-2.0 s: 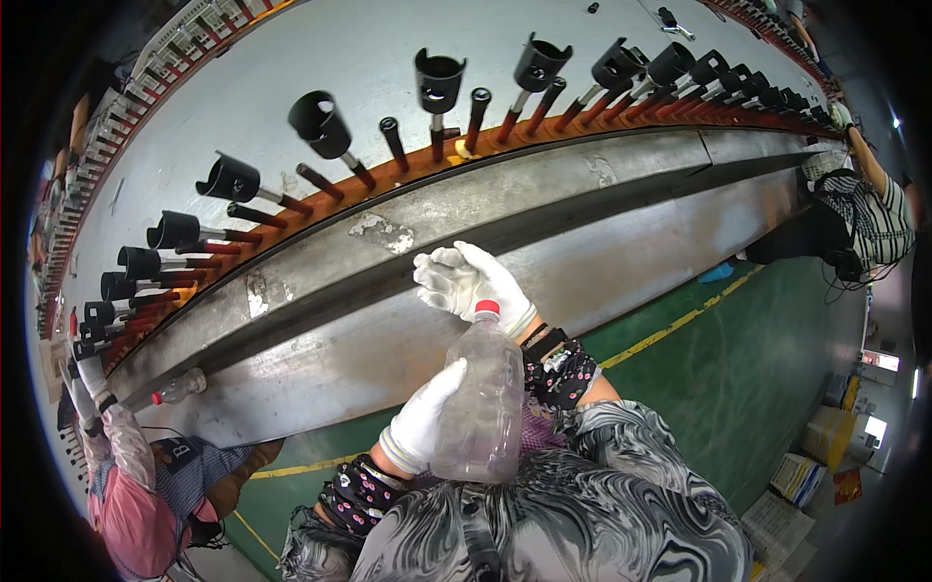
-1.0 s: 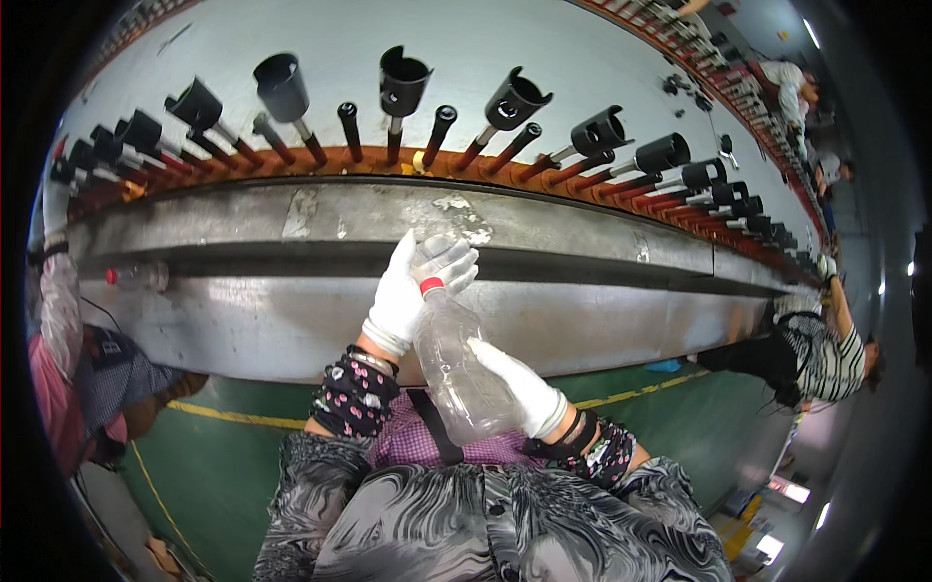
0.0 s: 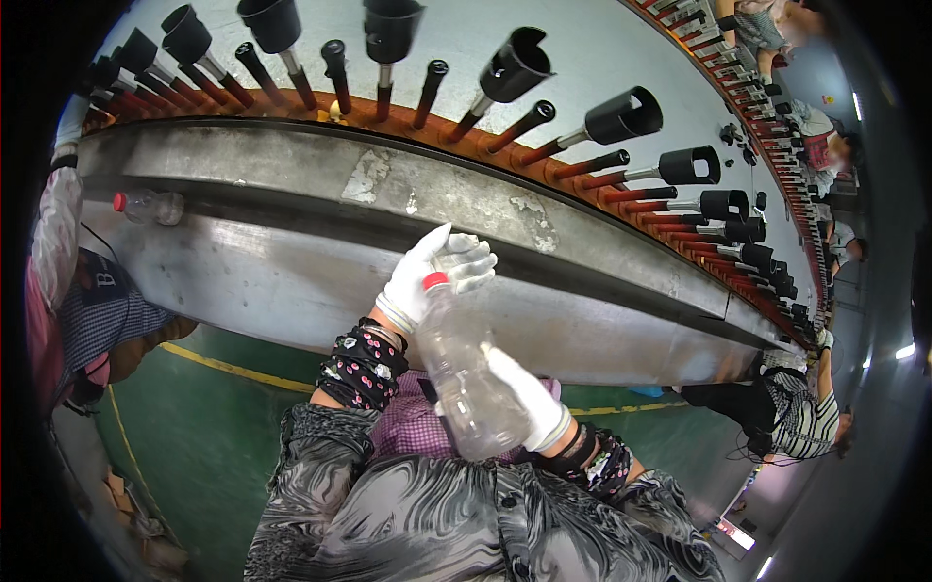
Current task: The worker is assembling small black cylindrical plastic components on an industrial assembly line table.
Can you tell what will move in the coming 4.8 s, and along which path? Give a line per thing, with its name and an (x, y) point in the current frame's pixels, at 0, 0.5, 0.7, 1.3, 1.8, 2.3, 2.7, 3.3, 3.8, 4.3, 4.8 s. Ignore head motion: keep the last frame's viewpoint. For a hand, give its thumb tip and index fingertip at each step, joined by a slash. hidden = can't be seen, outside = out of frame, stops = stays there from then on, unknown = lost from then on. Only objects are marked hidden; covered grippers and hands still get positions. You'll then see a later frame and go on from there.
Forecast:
clear plastic bottle with red cap: (469, 372) (466, 283) (446, 275) (445, 290) stops
left hand: (443, 226)/(468, 241) (505, 195)/(512, 192) (606, 109)/(569, 16) (549, 85)/(497, 9) (518, 64)/outside (609, 125)/(589, 39) (564, 257)/(572, 191) (647, 286)/(654, 235) (712, 215)/(702, 165) (759, 308)/(777, 272) (739, 345)/(744, 309)
right hand: (490, 354)/(455, 357) (443, 296)/(454, 260) (432, 291)/(453, 258) (572, 256)/(628, 235) (521, 174)/(543, 146) (622, 107)/(662, 101) (632, 237)/(653, 229) (676, 224)/(684, 219) (750, 229)/(767, 223) (781, 271)/(794, 277) (779, 319)/(784, 325)

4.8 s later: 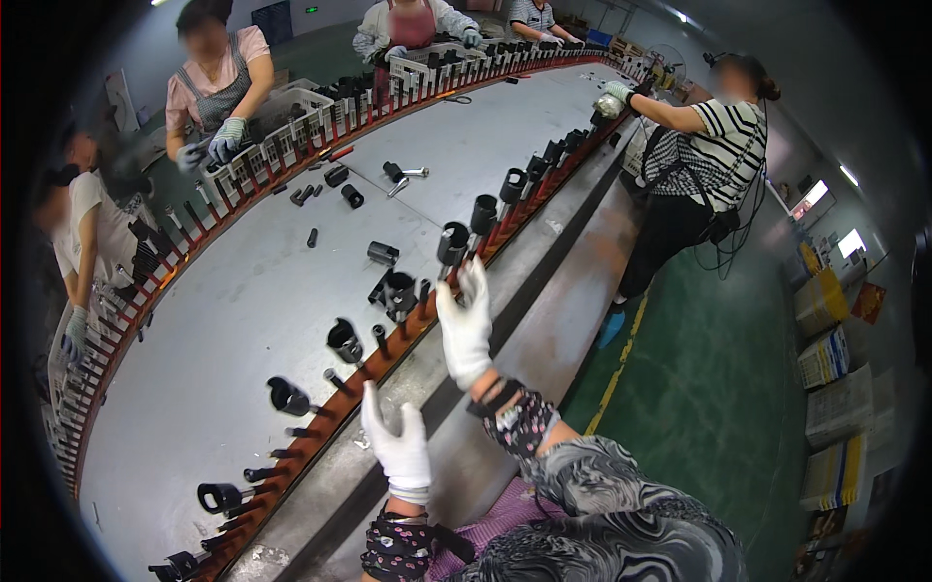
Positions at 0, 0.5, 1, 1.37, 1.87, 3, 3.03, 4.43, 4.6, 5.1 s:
silver metal spindle: (417, 173) (417, 173) (417, 173) (417, 173) (423, 175) (401, 293) (413, 296) (362, 355) (348, 361) (312, 398)
black cylindrical plastic shell: (393, 172) (393, 172) (393, 172) (393, 172) (393, 172) (393, 172) (393, 172) (318, 231) (343, 258) (357, 405)
left hand: (411, 407)/(365, 386) (354, 338)/(314, 347) (398, 299)/(341, 308) (500, 211)/(496, 172) (423, 170)/(427, 161) (405, 277)/(389, 275) (413, 277)/(399, 275) (363, 343)/(358, 345) (351, 355)/(346, 356) (396, 405)/(348, 401)
right hand: (443, 282)/(469, 259) (404, 333)/(395, 292) (414, 290)/(412, 254) (528, 180)/(531, 168) (558, 237)/(548, 222) (466, 315)/(451, 308) (468, 312)/(452, 305) (331, 249)/(313, 235) (314, 270)/(299, 267) (355, 388)/(343, 391)

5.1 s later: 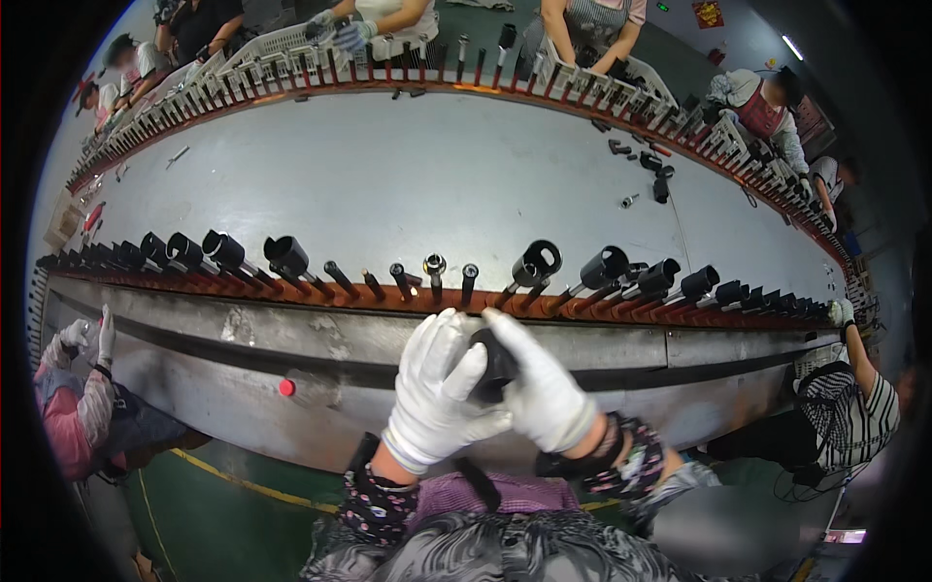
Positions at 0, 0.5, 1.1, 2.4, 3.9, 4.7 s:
black cylindrical plastic shell: (491, 364) (326, 249) (267, 259) hidden hidden hidden
left hand: (515, 409)/(486, 343) (359, 238)/(341, 225) (333, 315)/(302, 295) (457, 339)/(436, 288) (618, 259)/(590, 214) (631, 280)/(609, 242)
right hand: (508, 335)/(481, 315) (438, 298)/(497, 252) (418, 337)/(450, 302) (556, 292)/(605, 288) (643, 255)/(656, 240) (656, 276)/(675, 254)

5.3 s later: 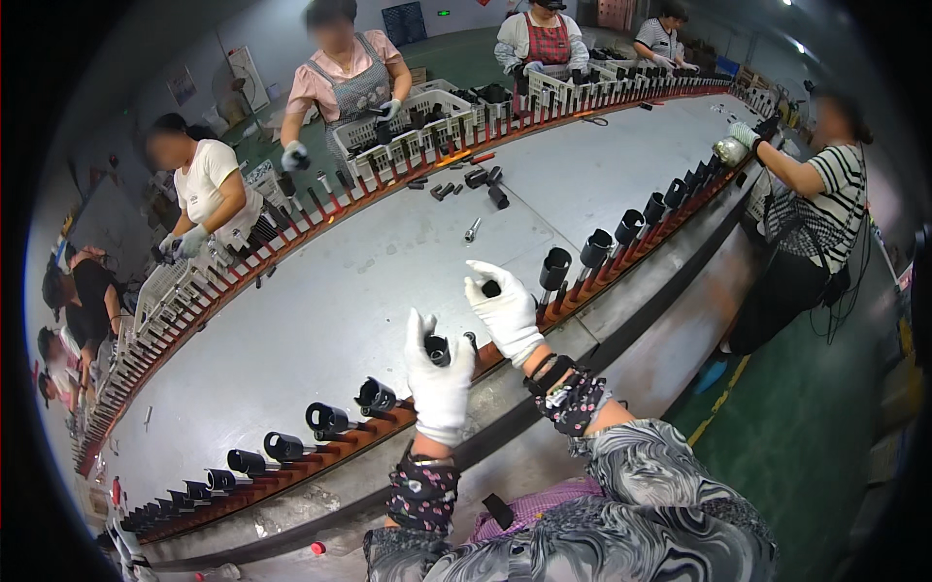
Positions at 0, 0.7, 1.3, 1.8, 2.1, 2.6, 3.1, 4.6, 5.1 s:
left hand: (464, 342)/(411, 313) (481, 411)/(446, 385) (400, 380)/(371, 370) (444, 341)/(398, 317) (413, 390)/(379, 379) (467, 337)/(425, 310) (421, 425)/(383, 412) (487, 335)/(448, 313) (489, 414)/(454, 402)
right hand: (466, 284)/(474, 262) (512, 320)/(538, 291) (446, 381)/(447, 359) (448, 309)/(453, 292) (450, 376)/(455, 344) (474, 296)/(488, 275) (495, 381)/(501, 354) (495, 305)/(500, 280) (552, 346)/(562, 318)

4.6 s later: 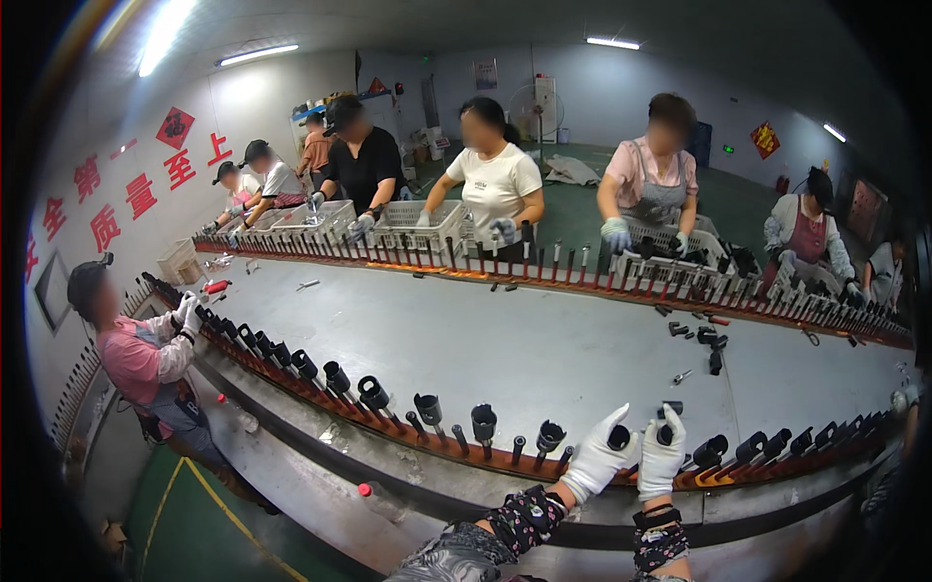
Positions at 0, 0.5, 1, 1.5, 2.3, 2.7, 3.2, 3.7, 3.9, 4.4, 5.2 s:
left hand: (637, 438)/(625, 405) (585, 494)/(572, 467) (624, 433)/(607, 401) (623, 491)/(618, 456) (635, 494)/(631, 457) (651, 420)/(641, 390) (681, 479)/(679, 443) (692, 428)/(670, 397) (678, 478)/(661, 458) (750, 431)/(743, 401) (791, 425)/(779, 399)
right hand: (653, 424)/(669, 409) (662, 481)/(683, 467) (651, 421)/(677, 404) (685, 448)/(711, 438) (711, 440)/(735, 432) (671, 411)/(695, 393) (733, 426)/(759, 418) (715, 426)/(738, 404) (718, 471)/(727, 454) (757, 421)/(770, 410) (796, 410)/(803, 401)

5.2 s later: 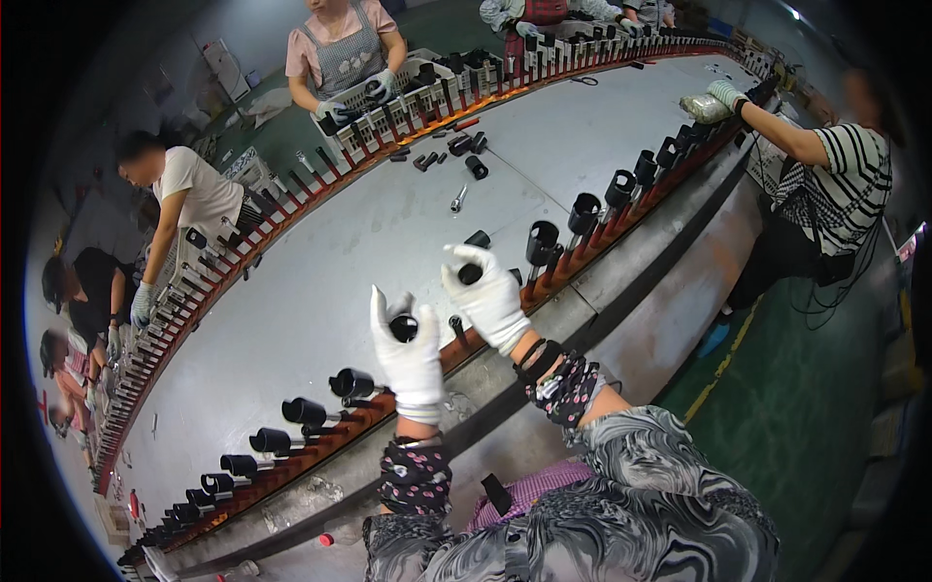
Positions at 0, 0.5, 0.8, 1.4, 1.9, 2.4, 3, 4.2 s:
left hand: (427, 313)/(379, 291) (436, 357)/(403, 352) (480, 268)/(436, 242) (430, 354)/(390, 345) (449, 271)/(419, 250) (482, 359)/(444, 330) (400, 297)/(359, 287) (495, 284)/(442, 254)
right hand: (442, 272)/(458, 244) (519, 293)/(528, 269) (484, 229)/(497, 205) (501, 294)/(499, 276) (456, 243)/(467, 217) (516, 251)/(537, 224) (437, 287)/(449, 233) (495, 204)/(512, 171)

